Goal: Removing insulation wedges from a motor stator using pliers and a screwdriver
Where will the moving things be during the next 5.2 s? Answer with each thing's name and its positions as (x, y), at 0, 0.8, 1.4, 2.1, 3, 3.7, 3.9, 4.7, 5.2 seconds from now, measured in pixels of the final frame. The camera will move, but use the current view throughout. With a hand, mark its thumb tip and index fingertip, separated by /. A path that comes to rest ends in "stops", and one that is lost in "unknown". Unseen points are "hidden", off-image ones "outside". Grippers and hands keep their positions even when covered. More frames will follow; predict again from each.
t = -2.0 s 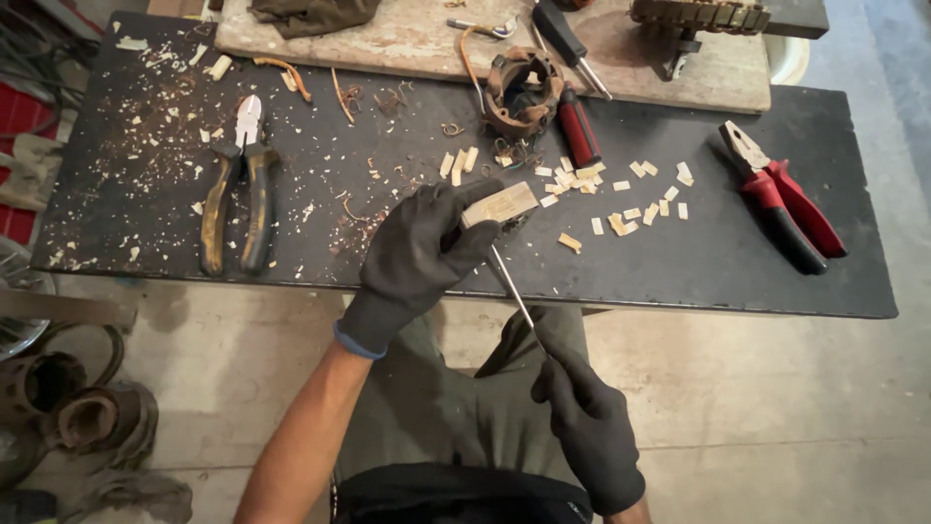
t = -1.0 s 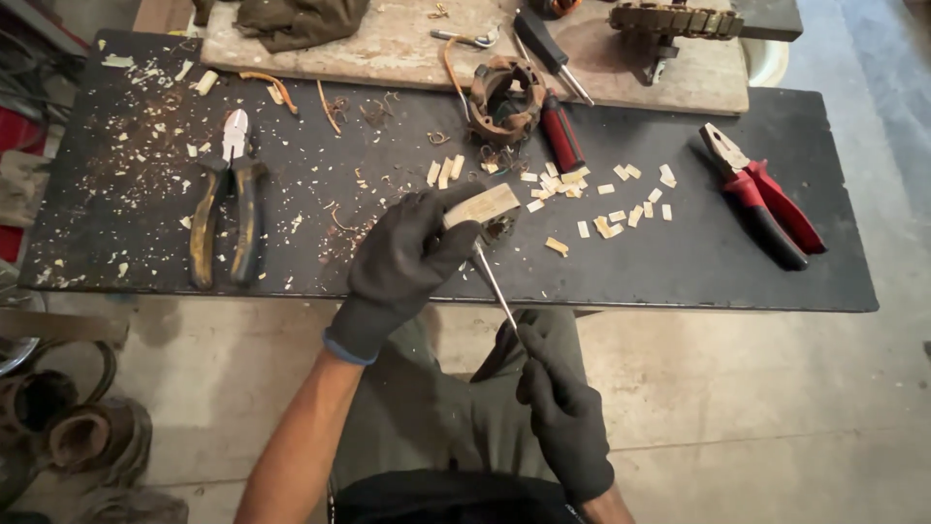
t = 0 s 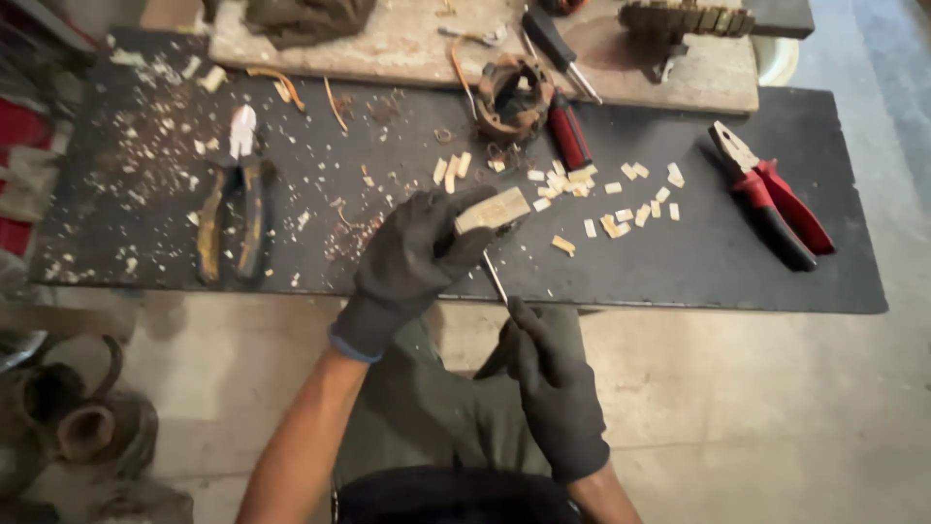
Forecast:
long red-handled flathead screwdriver: (511, 306) (535, 342) (537, 331) (500, 357) (547, 358) (555, 324) (554, 325) (543, 340) (535, 330)
left hand: (483, 228)/(487, 186) (487, 226)/(490, 180) (487, 226)/(488, 179) (489, 225)/(488, 182) (480, 227)/(473, 172) (471, 231)/(474, 180) (479, 243)/(478, 181) (484, 231)/(480, 187) (486, 231)/(484, 187)
right hand: (520, 340)/(515, 304) (546, 388)/(547, 338) (552, 365)/(542, 336) (529, 384)/(515, 374) (557, 382)/(543, 350) (564, 365)/(559, 317) (561, 363)/(557, 319) (562, 371)/(545, 327) (552, 359)/(537, 317)

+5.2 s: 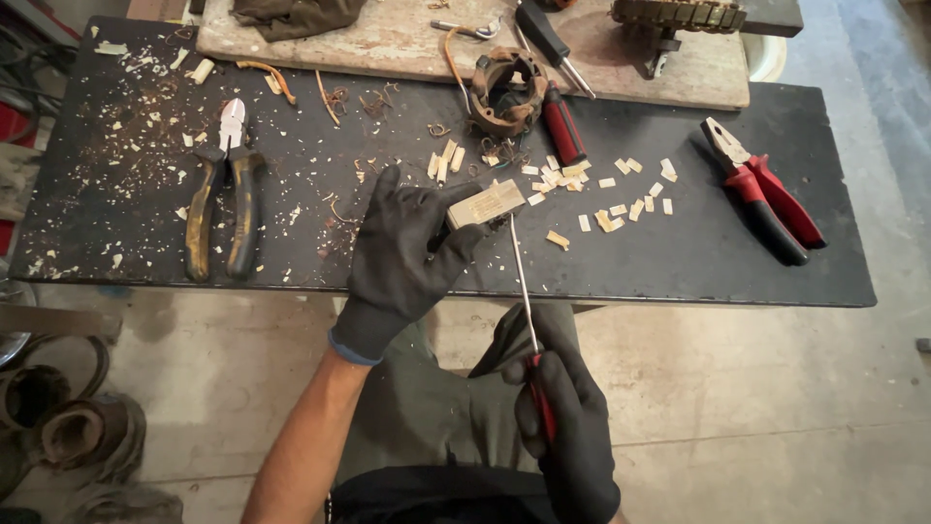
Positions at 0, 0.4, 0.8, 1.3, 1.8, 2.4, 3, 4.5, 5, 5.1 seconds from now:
square metal stator core: (486, 207) (487, 209) (485, 208) (491, 205) (479, 188) (485, 202) (490, 209) (477, 191) stops
long red-handled flathead screwdriver: (531, 327) (547, 314) (537, 264) (543, 320) (559, 332) (582, 323) (573, 328) (538, 321) (535, 329) (536, 329)
left hand: (482, 227)/(480, 183) (476, 230)/(473, 191) (476, 224)/(469, 186) (481, 215)/(459, 182) (449, 197)/(433, 141) (449, 210)/(454, 158) (455, 220)/(465, 171) (431, 220)/(436, 137) stops
right hand: (548, 356)/(533, 314) (558, 338)/(551, 297) (549, 315)/(547, 264) (559, 388)/(561, 329) (575, 392)/(573, 335) (594, 374)/(604, 333) (583, 378)/(596, 333) (560, 389)/(567, 327) stops

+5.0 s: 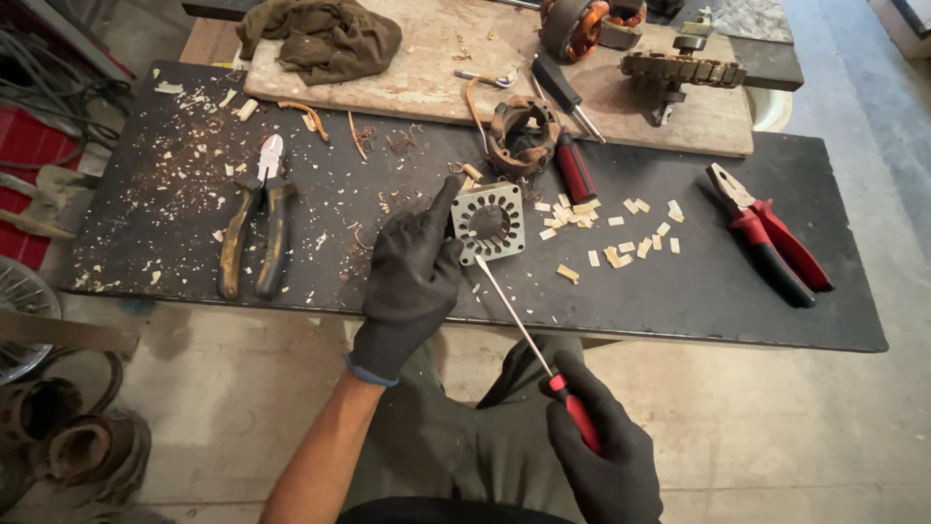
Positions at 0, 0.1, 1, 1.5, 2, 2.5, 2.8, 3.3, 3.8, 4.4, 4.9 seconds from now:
square metal stator core: (487, 223) (486, 225) (489, 225) (490, 226) (489, 226) (496, 233) (499, 236) (501, 239) (502, 240) (502, 242) (500, 259)
long red-handled flathead screwdriver: (541, 358) (542, 358) (536, 360) (539, 361) (535, 366) (528, 378) (524, 382) (537, 369) (547, 363) (571, 359) (571, 354)
left hand: (446, 248)/(449, 174) (448, 247)/(449, 175) (462, 241)/(453, 183) (464, 242)/(456, 184) (462, 241)/(456, 184) (465, 239)/(465, 204) (469, 244)/(470, 214) (467, 250)/(473, 219) (466, 250)/(475, 226) (476, 253)/(480, 222) (451, 252)/(485, 221)
right hand: (560, 413)/(567, 358) (560, 414)/(566, 360) (554, 417)/(559, 366) (555, 417)/(562, 366) (553, 420)/(557, 368) (540, 413)/(532, 375) (535, 405)/(528, 414) (545, 417)/(550, 374) (555, 407)/(558, 371) (587, 398)/(586, 351) (595, 398)/(589, 344)

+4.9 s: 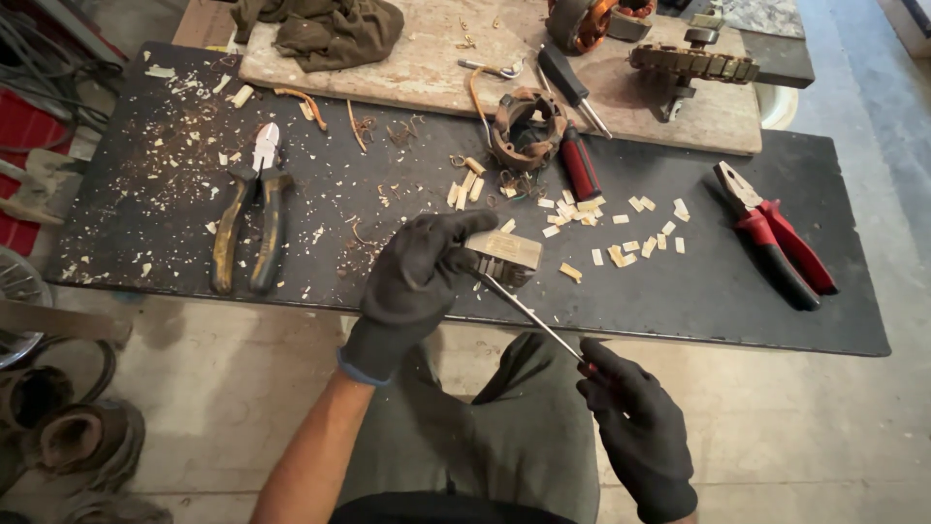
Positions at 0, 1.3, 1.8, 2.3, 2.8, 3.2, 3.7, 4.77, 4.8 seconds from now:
square metal stator core: (503, 256) (500, 256) (486, 250) (487, 262) (476, 258) (477, 258) (477, 262) stops
long red-handled flathead screwdriver: (573, 352) (572, 332) (612, 411) (571, 393) (556, 396) (553, 390) (562, 391) (575, 375) (574, 374)
left hand: (454, 248)/(489, 217) (468, 243)/(495, 213) (463, 219)/(459, 212) (447, 295)/(493, 267) (473, 299)/(474, 268) (484, 304)/(479, 256) (475, 305)/(487, 264) (505, 325)/(452, 222) (507, 317)/(451, 219)
right hand: (596, 397)/(592, 343) (583, 360)/(584, 319) (626, 433)/(628, 402) (582, 437)/(582, 392) (570, 443)/(566, 400) (565, 435)/(564, 396) (569, 430)/(570, 392) (584, 421)/(589, 378) (584, 419)/(589, 377)

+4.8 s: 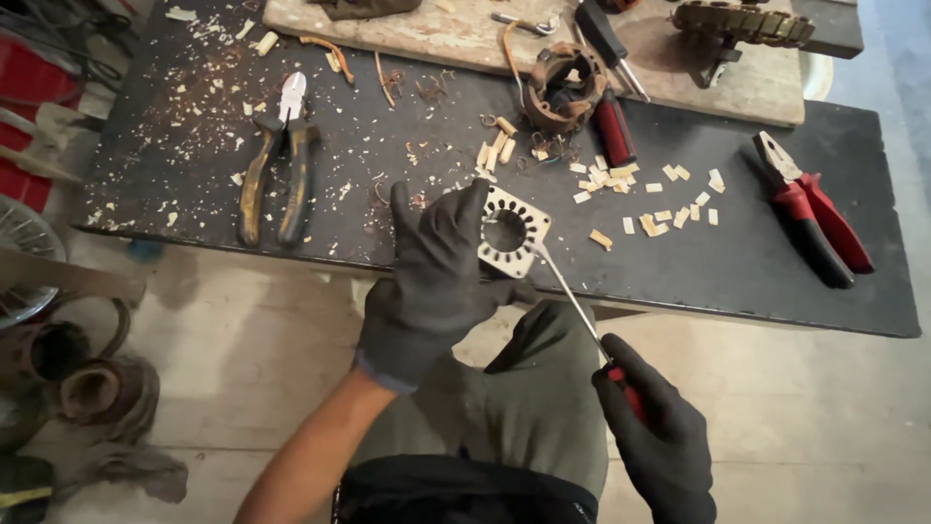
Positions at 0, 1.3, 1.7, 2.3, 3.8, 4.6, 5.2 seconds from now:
square metal stator core: (505, 230) (519, 245) (521, 245) (521, 246) (522, 243) stops
long red-handled flathead screwdriver: (596, 342) (599, 308) (593, 316) (590, 317) (591, 307) (565, 306) (572, 297)
left hand: (531, 283)/(480, 178) (554, 291)/(509, 199) (553, 290)/(510, 198) (554, 297)/(510, 197) (558, 278)/(513, 197) (553, 286)/(502, 197) (557, 275)/(500, 195)
right hand: (605, 386)/(610, 346) (627, 365)/(620, 306) (616, 371)/(611, 318) (610, 376)/(607, 323) (613, 361)/(607, 314) (580, 367)/(576, 303) (590, 361)/(587, 306)

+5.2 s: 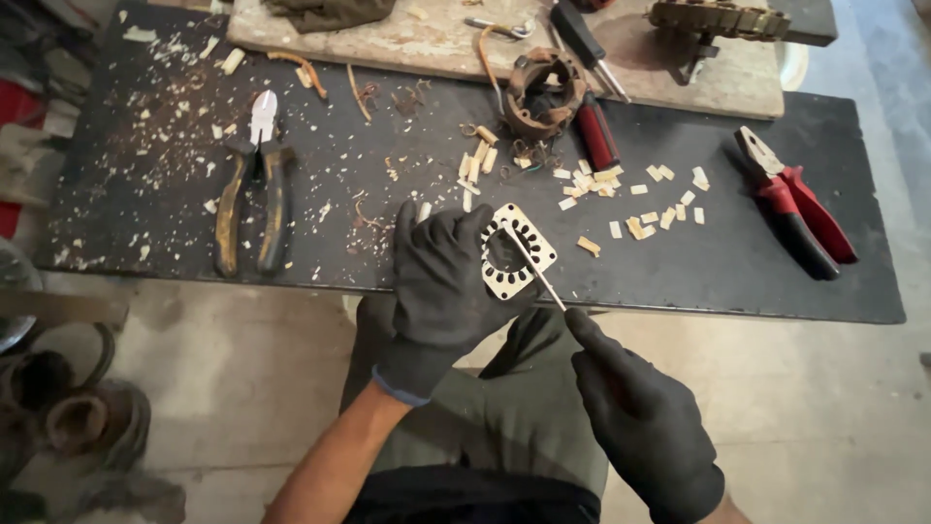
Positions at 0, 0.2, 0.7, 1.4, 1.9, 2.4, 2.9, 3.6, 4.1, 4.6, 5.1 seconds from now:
square metal stator core: (509, 252) (510, 251) (513, 248) (511, 248) (508, 246) (512, 245) (520, 251) (517, 237) (517, 234) (507, 242) (503, 244)
long red-handled flathead screwdriver: (564, 309) (567, 313) (561, 304) (552, 298) (558, 310) (592, 340) (628, 324) (615, 344) (583, 327) (615, 324) (626, 303)
left hand: (547, 287)/(486, 208) (545, 289)/(486, 206) (550, 286)/(486, 200) (527, 275)/(476, 199) (545, 296)/(477, 215) (537, 291)/(493, 211) (521, 299)/(542, 217) (524, 288)/(490, 180) (513, 298)/(484, 178) (488, 304)/(506, 182) (480, 302)/(505, 187)
right hand: (585, 373)/(580, 318) (590, 378)/(581, 317) (581, 364)/(574, 307) (569, 351)/(564, 302) (566, 321)/(548, 292) (612, 398)/(604, 338) (637, 361)/(631, 334) (627, 379)/(619, 327) (599, 371)/(588, 326) (642, 368)/(631, 321) (661, 342)/(635, 292)

